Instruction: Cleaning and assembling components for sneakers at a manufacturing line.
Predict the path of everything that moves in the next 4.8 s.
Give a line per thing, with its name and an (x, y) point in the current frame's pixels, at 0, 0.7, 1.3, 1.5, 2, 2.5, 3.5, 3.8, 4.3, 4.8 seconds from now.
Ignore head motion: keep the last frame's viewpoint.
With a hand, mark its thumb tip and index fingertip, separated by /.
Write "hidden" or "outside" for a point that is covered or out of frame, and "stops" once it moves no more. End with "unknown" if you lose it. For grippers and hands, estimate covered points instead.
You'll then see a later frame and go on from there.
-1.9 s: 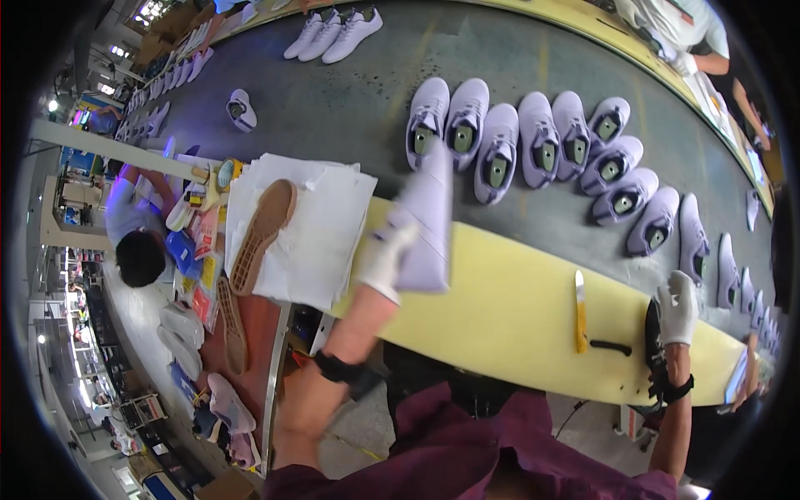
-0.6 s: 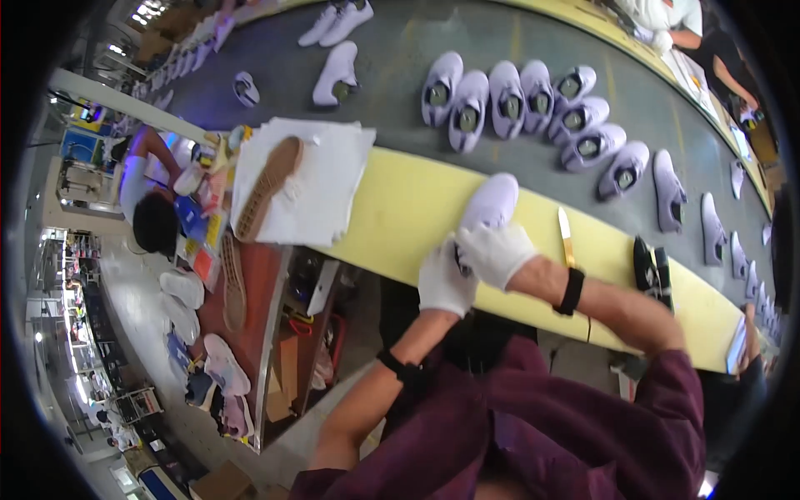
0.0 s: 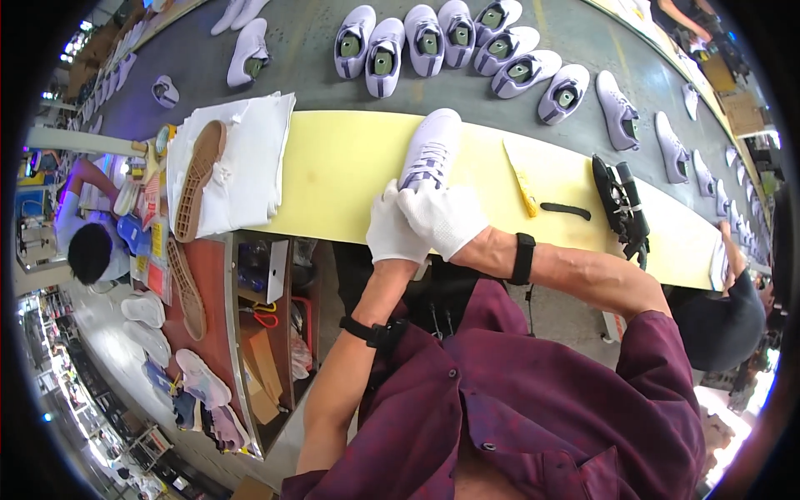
lavender sneaker: (429, 160) (426, 187) (480, 185) (498, 192) (475, 209) (494, 186) (452, 174) (453, 170) (427, 158) (290, 51)
black handheld electric iron: (620, 203) (620, 203) (620, 203) (620, 203) (620, 203) (615, 226) (566, 206) (536, 206) (439, 182) (617, 206)
left hand: (429, 206)/(405, 180) (412, 221)/(411, 221) (473, 250)/(451, 193) (480, 255)/(476, 206) (448, 202)/(470, 205) (453, 161)/(499, 175) (431, 214)/(472, 228) (460, 222)/(415, 187) (410, 214)/(398, 191) (262, 90)/(277, 89)
right hand: (417, 211)/(412, 197) (567, 210)/(571, 194) (513, 213)/(511, 201) (484, 216)/(490, 200) (573, 181)/(580, 167) (593, 250)/(616, 239) (552, 214)/(573, 210) (527, 219)/(546, 208) (426, 199)/(448, 190) (608, 178)/(619, 184)

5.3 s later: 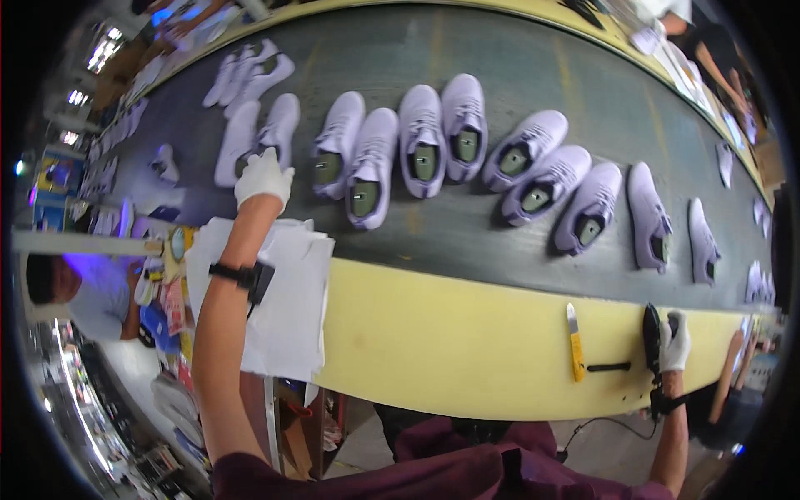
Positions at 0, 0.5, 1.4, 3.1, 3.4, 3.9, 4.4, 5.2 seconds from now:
lavender sneaker: (276, 135) (230, 184) stops
lavender sneaker: (338, 144) (337, 161) (451, 378) (513, 354) (515, 353) (513, 356) (507, 352) (510, 360)
black handheld electric iron: (655, 340) (647, 328) (651, 322) (551, 404) (556, 412) (551, 407) (547, 407) (537, 425)
left hand: (287, 172)/(270, 152) (372, 183)/(319, 170) (427, 404)/(430, 363) (491, 393)/(480, 381) (490, 394)/(489, 383) (497, 394)/(476, 385) (487, 393)/(471, 377) (489, 400)/(474, 383)
right hand: (666, 323)/(671, 316) (652, 309)/(661, 303) (658, 292)/(666, 278) (532, 407)/(551, 395) (542, 413)/(558, 400) (534, 415)/(551, 398) (529, 414)/(548, 397) (519, 431)/(542, 420)

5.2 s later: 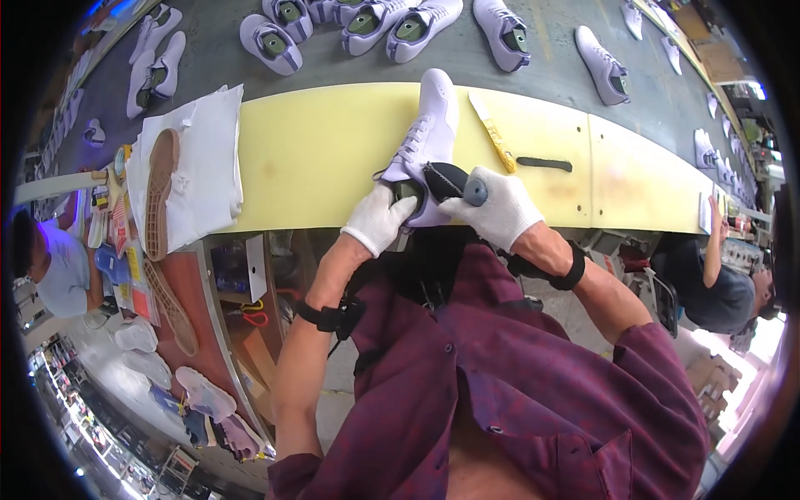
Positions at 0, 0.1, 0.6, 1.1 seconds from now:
black handheld electric iron: (458, 186) (465, 196) (449, 172) (480, 197)
right hand: (443, 207)/(472, 201) (455, 214)/(481, 209) (438, 195)/(463, 188) (469, 215)/(492, 207)

